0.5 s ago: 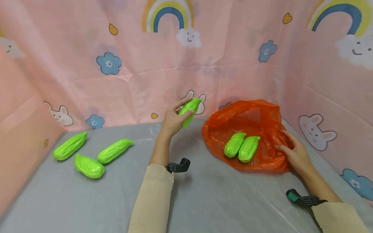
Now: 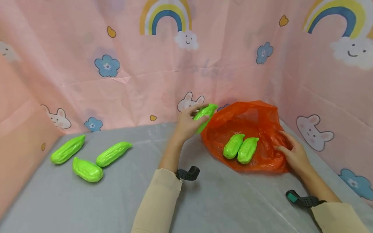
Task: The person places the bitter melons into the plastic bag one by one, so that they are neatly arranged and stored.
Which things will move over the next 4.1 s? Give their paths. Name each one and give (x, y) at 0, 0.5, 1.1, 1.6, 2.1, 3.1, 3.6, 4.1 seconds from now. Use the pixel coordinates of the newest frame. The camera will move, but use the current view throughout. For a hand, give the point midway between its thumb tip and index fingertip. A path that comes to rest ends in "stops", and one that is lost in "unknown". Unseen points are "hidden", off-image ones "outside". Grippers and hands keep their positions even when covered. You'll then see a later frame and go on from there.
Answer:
green bitter melon: (205, 117) (215, 124) (219, 131) (222, 136) (223, 139) stops
left hand: (214, 110) (224, 117) (229, 123) (232, 128) (233, 131) (232, 134) (232, 133) (230, 127)

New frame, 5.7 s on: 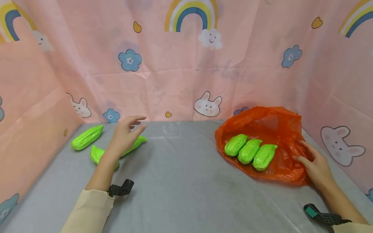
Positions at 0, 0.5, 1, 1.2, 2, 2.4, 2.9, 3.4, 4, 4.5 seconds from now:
green bitter melon: (130, 146) (130, 146) (130, 146) (130, 146) (131, 146) (131, 146) (132, 145) (136, 142) (143, 135) (159, 125)
left hand: (152, 121) (146, 127) (142, 130) (141, 131) (145, 135) (144, 137) (146, 136) (149, 132) (155, 124) (172, 115)

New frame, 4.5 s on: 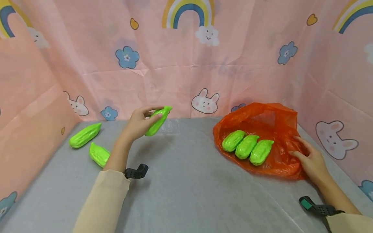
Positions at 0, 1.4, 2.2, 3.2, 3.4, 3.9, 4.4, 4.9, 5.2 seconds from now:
green bitter melon: (157, 121) (227, 124) (238, 136) (242, 140) stops
left hand: (170, 112) (238, 115) (251, 128) (255, 132) stops
right hand: (295, 141) (297, 141) (299, 140) (304, 135) (305, 135) stops

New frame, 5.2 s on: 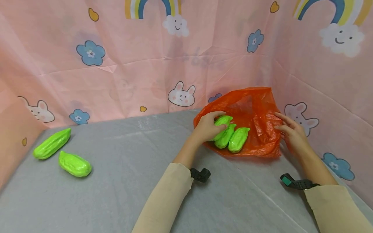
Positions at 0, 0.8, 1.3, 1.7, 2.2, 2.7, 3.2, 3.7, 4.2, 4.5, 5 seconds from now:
left hand: (231, 119) (219, 108) (188, 110) (158, 119) (133, 128) (111, 130) (95, 131) (86, 136) (74, 140) (68, 145) (76, 146)

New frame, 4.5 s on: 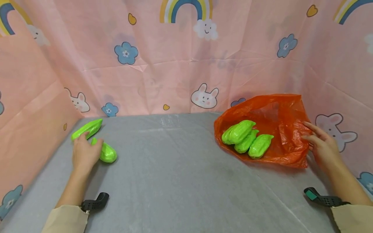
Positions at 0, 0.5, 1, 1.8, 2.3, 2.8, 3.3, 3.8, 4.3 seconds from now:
green bitter melon: (104, 151) (106, 150) (112, 148) (119, 147) (134, 140) (151, 135) (174, 134) (196, 128) (219, 124)
left hand: (100, 135) (107, 136) (119, 135) (127, 134) (144, 127) (160, 123) (182, 120) (205, 115) (228, 111)

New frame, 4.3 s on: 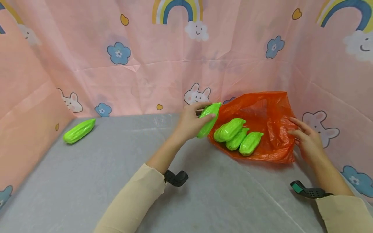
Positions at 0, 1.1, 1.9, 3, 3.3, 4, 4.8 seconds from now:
green bitter melon: (208, 120) (243, 125) (251, 130) (250, 135) (249, 135) stops
left hand: (219, 109) (256, 114) (267, 123) (269, 130) (267, 130) (265, 126) (224, 109)

